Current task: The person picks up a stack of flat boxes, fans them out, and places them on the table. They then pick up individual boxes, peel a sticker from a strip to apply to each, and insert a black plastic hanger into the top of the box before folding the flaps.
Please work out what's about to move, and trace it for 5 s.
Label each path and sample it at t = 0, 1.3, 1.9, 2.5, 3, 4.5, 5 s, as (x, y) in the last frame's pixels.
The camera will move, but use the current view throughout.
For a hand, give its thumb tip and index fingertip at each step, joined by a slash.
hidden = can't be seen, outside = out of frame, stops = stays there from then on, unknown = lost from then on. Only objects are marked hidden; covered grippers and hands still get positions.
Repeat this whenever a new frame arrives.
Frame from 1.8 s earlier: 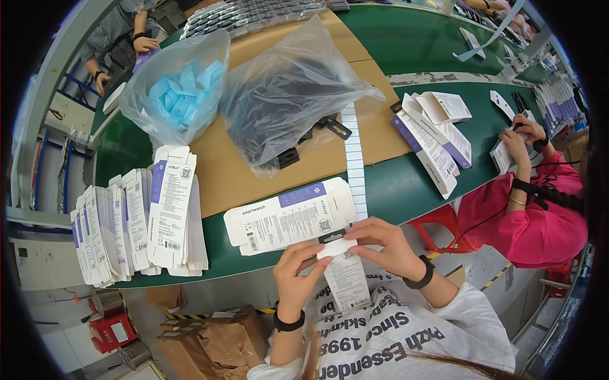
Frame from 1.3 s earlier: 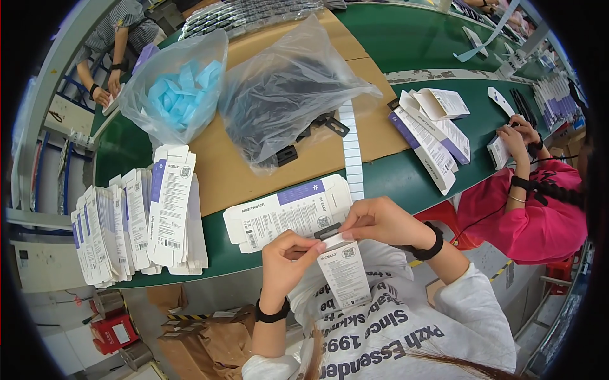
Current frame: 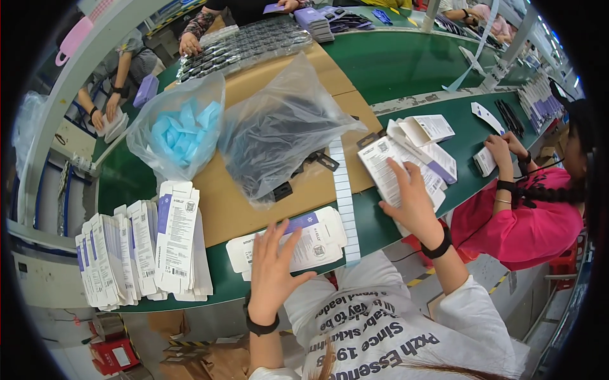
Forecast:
white and purple smartwatch box: (289, 244) (304, 246) (309, 246) (312, 259) (314, 260) hidden (307, 284)
black plastic hanger tab: hidden (326, 213) (326, 223) (333, 230) (333, 231) hidden (310, 252)
left hand: (309, 271)/(297, 227) (309, 273)/(275, 248) (310, 275)/(278, 252) (319, 282)/(290, 258) (320, 284)/(291, 264) unknown
right hand: (386, 204)/(393, 160) (332, 221)/(334, 216) (332, 228)/(328, 203) (335, 240)/(321, 223) (337, 237)/(329, 219) (362, 264)/(364, 260) (362, 269)/(365, 269)

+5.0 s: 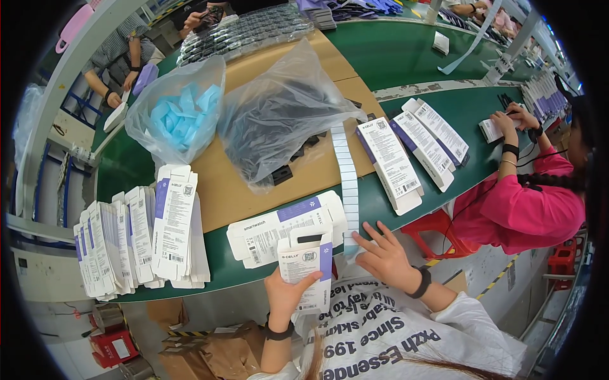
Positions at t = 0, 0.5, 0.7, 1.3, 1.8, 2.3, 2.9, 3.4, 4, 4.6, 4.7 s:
white and purple smartwatch box: (306, 272) (320, 272) (321, 276) (326, 272) (339, 279) (333, 290) (329, 292) (331, 290) (331, 293) (322, 267) (329, 247)
black plastic hanger tab: (309, 238) (329, 237) (332, 241) (333, 235) (329, 237) (317, 253) (310, 252) (316, 251) (316, 258) (288, 239) (304, 220)
left hand: (319, 272)/(304, 261) (332, 270)/(316, 259) (336, 273)/(319, 260) (341, 272)/(325, 261) (340, 271)/(313, 242) (313, 270)/(309, 263) (313, 264)/(307, 261) (319, 279)/(314, 264) (330, 283)/(328, 262) (322, 263)/(301, 240) (333, 260)/(302, 226)
right hand: (362, 257)/(366, 256) (346, 237)/(349, 231) (346, 238)/(347, 232) (344, 232)/(341, 219) (355, 258)/(344, 233) (346, 262)/(338, 250) (338, 254)/(333, 248) (344, 262)/(337, 253) (344, 269)/(338, 256) (341, 297)/(334, 253) (352, 275)/(351, 227)

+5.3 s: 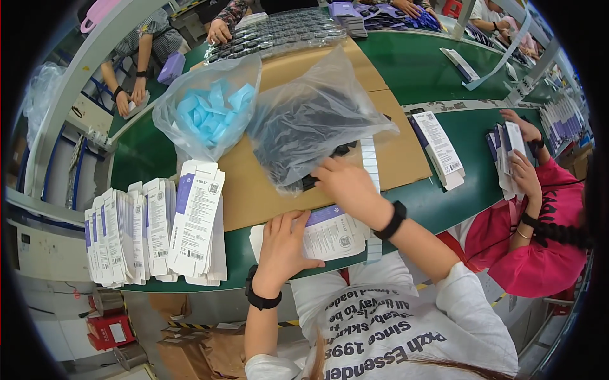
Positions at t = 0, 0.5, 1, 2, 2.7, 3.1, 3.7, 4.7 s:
white and purple smartwatch box: (312, 237) (316, 235) (328, 240) (344, 244) (347, 243) (315, 258) (328, 265) (414, 226)
black plastic hanger tab: hidden (360, 167) (358, 208) (364, 219) (363, 214) (323, 229) (332, 234) (423, 189)
left hand: (317, 264)/(307, 213) (318, 263)/(295, 225) (332, 264)/(305, 235) (338, 267)/(315, 239) (343, 268)/(319, 239) (327, 266)/(301, 255) (338, 267)/(320, 260) (392, 263)/(380, 241)
right hand: (328, 184)/(323, 174) (366, 179)/(367, 165) (366, 218)/(370, 213) (363, 226)/(352, 212) (363, 219)/(360, 202) (380, 248)/(380, 237) (384, 264)/(388, 262) (427, 191)/(427, 182)

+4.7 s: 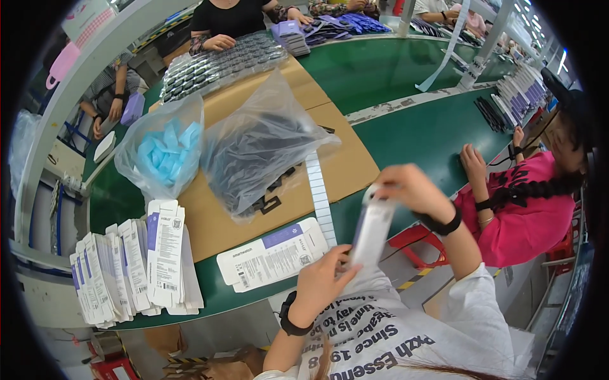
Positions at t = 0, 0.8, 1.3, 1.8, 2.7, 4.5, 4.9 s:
white and purple smartwatch box: (371, 231) (402, 181) hidden hidden hidden hidden hidden
white and purple smartwatch box: (273, 255) (276, 251) (286, 251) (296, 248) (310, 242) (417, 171) (418, 171)
black plastic hanger tab: hidden (271, 200) (305, 224) (316, 225) (324, 218) (407, 131) (405, 130)
left hand: (357, 270)/(341, 250) (285, 280)/(265, 235) (296, 273)/(267, 250) (302, 271)/(273, 248) (310, 268)/(287, 239) (257, 330)/(257, 290) (268, 331)/(255, 293)
right hand: (381, 194)/(380, 185) (282, 203)/(280, 196) (319, 231)/(319, 225) (326, 232)/(321, 215) (325, 225)/(321, 208) (420, 167)/(427, 144) (284, 184)/(280, 175)

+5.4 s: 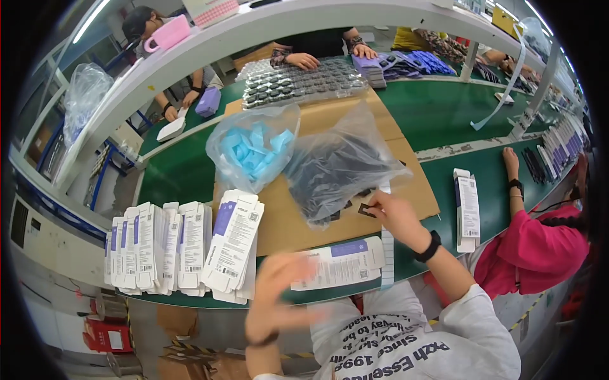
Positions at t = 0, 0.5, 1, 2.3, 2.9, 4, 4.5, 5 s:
white and purple smartwatch box: (335, 264) (346, 255) (359, 263) (362, 269) (336, 282) (363, 285) (366, 265) (419, 206)
black plastic hanger tab: (367, 210) (399, 237) (383, 239) (379, 250) (347, 256) (376, 255) (370, 231) (406, 176)
left hand: (329, 296)/(323, 256) (342, 286)/(331, 244) (355, 291)/(338, 261) (356, 293)/(342, 266) (344, 293)/(322, 278) (373, 297)/(343, 290) (376, 277)/(353, 270) (341, 290)/(337, 249)
right hand: (370, 211)/(371, 204) (398, 247)/(401, 240) (387, 249)/(388, 246) (379, 256)/(374, 243) (390, 285)/(388, 274) (381, 260)/(388, 248) (389, 272)/(401, 232) (418, 236)/(431, 196)

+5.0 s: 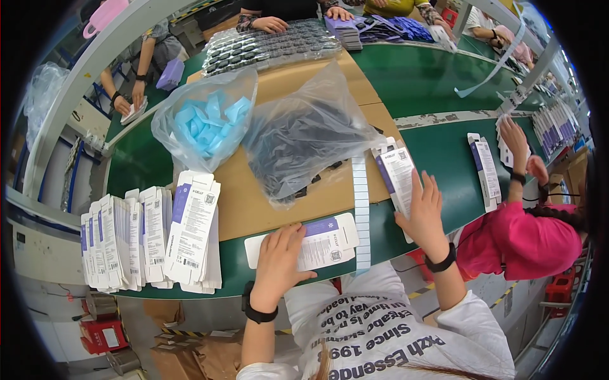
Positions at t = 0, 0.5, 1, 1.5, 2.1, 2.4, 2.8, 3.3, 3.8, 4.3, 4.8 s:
white and purple smartwatch box: (306, 245) (296, 251) (310, 248) (316, 255) (324, 256) (330, 258) (306, 266) (323, 270) (339, 274) (347, 270) (356, 263)
black plastic hanger tab: hidden (300, 189) (345, 221) (349, 229) (344, 226) (354, 233) (314, 236) (339, 238) (353, 238) (360, 237) (362, 232)
left hand: (314, 274)/(307, 230) (300, 277)/(283, 234) (315, 276)/(289, 246) (318, 279)/(292, 250) (321, 276)/(299, 247) (325, 278)/(299, 259) (313, 278)/(295, 266) (331, 278)/(303, 274) (345, 281)/(315, 280) (349, 280)/(319, 278) (350, 280)/(322, 273)
right hand: (398, 214)/(413, 171) (307, 192)/(307, 187) (349, 226)/(352, 220) (350, 233)/(352, 223) (344, 231)/(339, 216) (356, 231)/(352, 215) (367, 269)/(366, 260) (370, 271)/(374, 263) (362, 242)/(368, 235) (369, 244)/(373, 235) (367, 238)/(368, 224)

